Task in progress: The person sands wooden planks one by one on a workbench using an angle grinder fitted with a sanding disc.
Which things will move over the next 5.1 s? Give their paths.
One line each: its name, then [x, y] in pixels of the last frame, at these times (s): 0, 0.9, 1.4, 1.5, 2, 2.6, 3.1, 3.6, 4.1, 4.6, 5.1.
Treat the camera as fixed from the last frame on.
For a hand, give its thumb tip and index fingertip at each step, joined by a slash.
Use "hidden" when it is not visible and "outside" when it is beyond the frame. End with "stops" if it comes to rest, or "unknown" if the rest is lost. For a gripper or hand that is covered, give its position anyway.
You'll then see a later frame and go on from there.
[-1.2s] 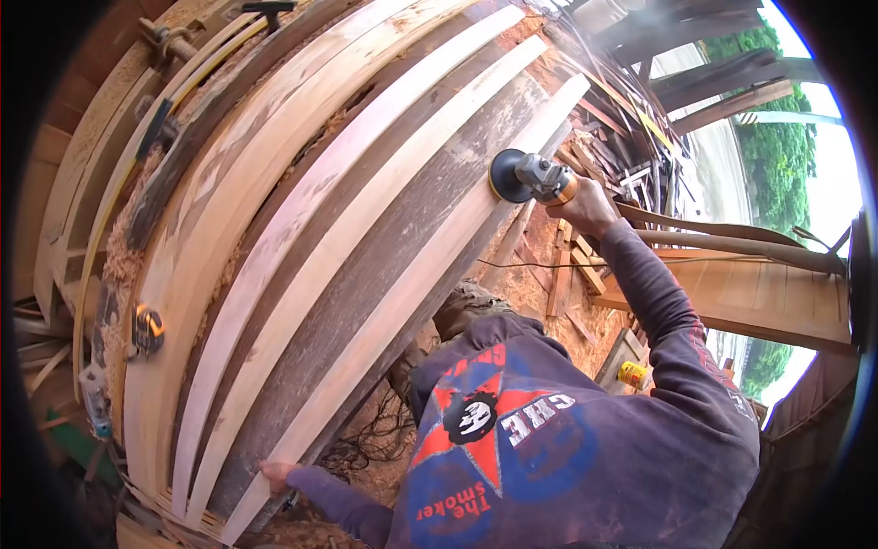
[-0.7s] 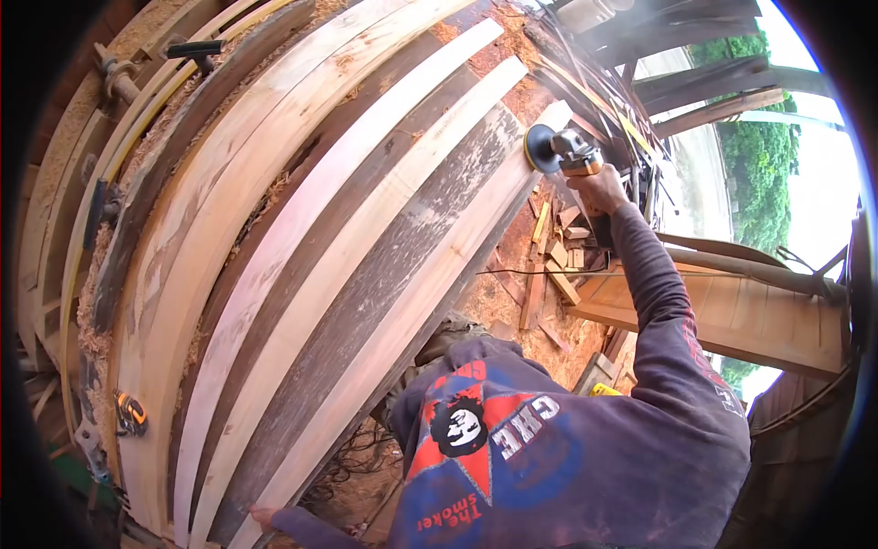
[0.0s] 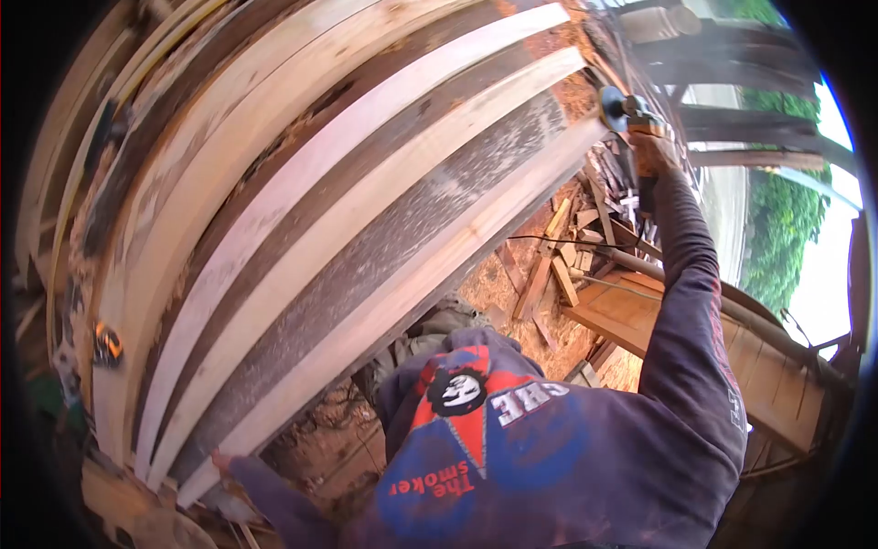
orange and black angle grinder with sanding disc: [638, 121] [286, 422] [197, 479] [192, 485] [168, 499] [181, 505] [255, 470] [411, 367] [615, 148] [665, 113] [688, 188]
long pale wooden plank: [391, 298] [227, 301] [227, 301] [227, 301] [227, 301] [227, 301] [227, 301] [227, 301] [397, 287] [419, 265] [433, 298]
left hand: [216, 443]/[223, 465] [236, 490]/[235, 485] [367, 483]/[369, 487] [366, 480]/[376, 475] [329, 485]/[337, 479] [322, 477]/[324, 476] [280, 479]/[280, 474] [286, 469]/[269, 468] [337, 361]/[310, 351] [334, 366]/[308, 353] [370, 371]/[351, 345]
right hand: [625, 139]/[627, 133] [310, 441]/[302, 421] [216, 487]/[208, 475] [209, 492]/[201, 480] [179, 503]/[174, 495] [190, 509]/[188, 502] [268, 481]/[270, 465] [412, 388]/[424, 369] [614, 168]/[608, 157] [660, 125]/[658, 120] [681, 212]/[682, 196]

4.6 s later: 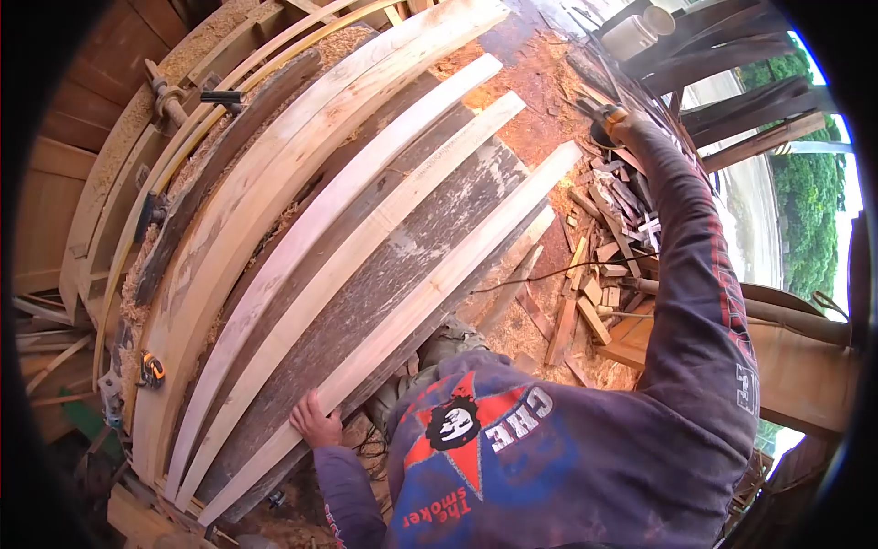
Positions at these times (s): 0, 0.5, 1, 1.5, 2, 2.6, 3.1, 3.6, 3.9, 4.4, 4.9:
orange and black angle grinder with sanding disc: [612, 125] [641, 195] [499, 303] [566, 230] [601, 169] [562, 183] [474, 285] [500, 253] [552, 193] [590, 141] [556, 194]
long pale wooden plank: [405, 317] [411, 343] [390, 341] [390, 334] [398, 324] [397, 326] [384, 337] [376, 344] [381, 340] [399, 320] [382, 339]
left hand: [336, 403]/[311, 389] [359, 405]/[341, 382] [361, 388]/[339, 366] [355, 385]/[340, 366] stops
right hand: [608, 139]/[608, 135] [638, 222]/[639, 205] [503, 330]/[509, 308] [560, 254]/[567, 245] [591, 188]/[598, 185] [562, 209]/[565, 200] [473, 306]/[484, 290] [498, 281]/[507, 263] [548, 219]/[555, 211] [581, 160]/[590, 160] [545, 225]/[549, 219]

